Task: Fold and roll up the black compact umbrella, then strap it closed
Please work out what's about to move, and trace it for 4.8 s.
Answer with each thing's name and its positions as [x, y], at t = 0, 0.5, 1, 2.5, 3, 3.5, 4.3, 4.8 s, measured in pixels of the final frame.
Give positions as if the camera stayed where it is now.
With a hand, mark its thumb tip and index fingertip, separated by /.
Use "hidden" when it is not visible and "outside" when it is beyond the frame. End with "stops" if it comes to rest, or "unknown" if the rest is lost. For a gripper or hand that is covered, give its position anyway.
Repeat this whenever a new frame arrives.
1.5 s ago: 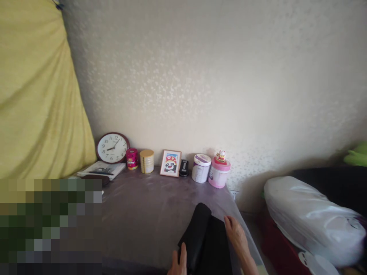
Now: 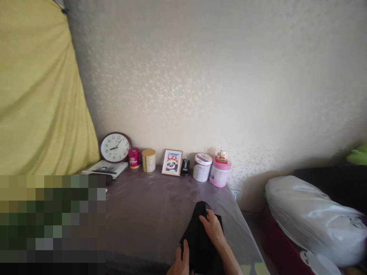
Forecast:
right hand: [202, 216]/[202, 210] [197, 217]/[198, 211] [193, 218]/[192, 221] [218, 210]/[216, 207] [217, 230]/[217, 227] [207, 220]/[207, 215] [191, 217]/[196, 208] [189, 219]/[186, 215]

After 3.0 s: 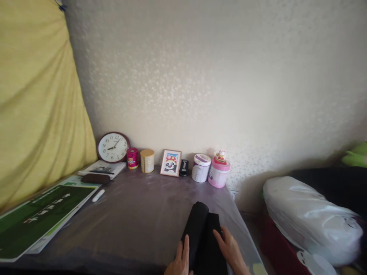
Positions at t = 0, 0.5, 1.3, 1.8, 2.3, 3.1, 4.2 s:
left hand: [184, 274]/[187, 237] outside/[187, 237] outside/[183, 236] outside/[188, 238] [182, 271]/[183, 241] outside/[182, 240] [182, 271]/[179, 238]
right hand: [216, 231]/[216, 228] [206, 221]/[206, 216] [190, 218]/[195, 209] [188, 220]/[185, 216] [193, 222]/[187, 219] [190, 225]/[184, 223] [218, 223]/[215, 223]

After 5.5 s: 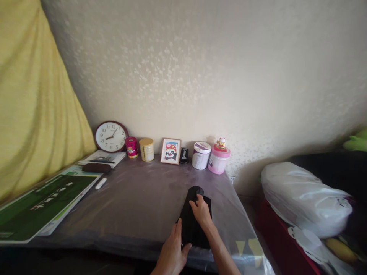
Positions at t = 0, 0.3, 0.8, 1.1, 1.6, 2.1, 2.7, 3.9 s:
left hand: [185, 244]/[179, 220] [185, 244]/[179, 221] [182, 244]/[177, 222] [187, 245]/[190, 225] [183, 242]/[186, 221] [180, 242]/[182, 221] [184, 246]/[182, 219] [178, 250]/[180, 218]

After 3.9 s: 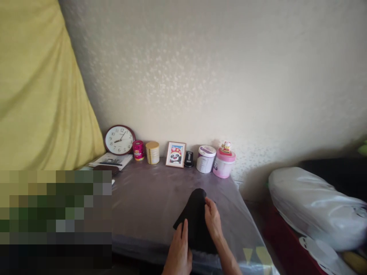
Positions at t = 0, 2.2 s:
right hand: [207, 205]/[205, 198] [236, 219]/[232, 216]

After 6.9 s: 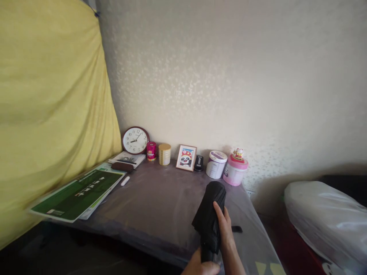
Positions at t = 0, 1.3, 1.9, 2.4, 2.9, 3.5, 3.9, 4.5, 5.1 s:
black compact umbrella: [210, 219] [213, 226] [211, 226] [209, 225] [210, 227] [211, 229] [210, 230] [209, 227] [207, 225]
left hand: [216, 268]/[218, 260] [215, 274]/[207, 233] outside/[201, 232] unknown
right hand: [215, 202]/[215, 201] [214, 207]/[214, 205] [212, 206]/[213, 207] [207, 207]/[210, 207] [211, 210]/[209, 209] [212, 211]/[209, 214] [212, 212]/[208, 213] [210, 213]/[205, 216] [208, 214]/[206, 214]

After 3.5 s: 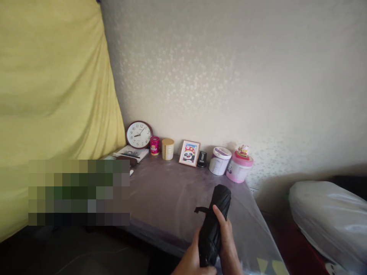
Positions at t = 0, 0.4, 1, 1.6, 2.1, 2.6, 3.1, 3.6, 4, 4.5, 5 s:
black compact umbrella: [214, 225] [212, 225] [212, 223] [209, 220] [210, 220] [206, 218] [203, 220] stops
left hand: [214, 273]/[209, 226] [215, 273]/[212, 237] [215, 257]/[204, 222] [206, 245]/[195, 212] [208, 243]/[196, 214] [199, 243]/[199, 214] [198, 241]/[197, 215] [196, 240]/[195, 215] [196, 239]/[198, 218] [194, 242]/[200, 223] [193, 244]/[193, 223]
right hand: [215, 207]/[212, 210] [215, 208]/[211, 209] [212, 209]/[207, 212] [211, 210]/[209, 209] [211, 211]/[210, 210] [207, 213]/[214, 210] [206, 215]/[203, 211] [203, 214]/[202, 209] [207, 216]/[206, 214] [203, 217]/[201, 216] [199, 216]/[196, 212]

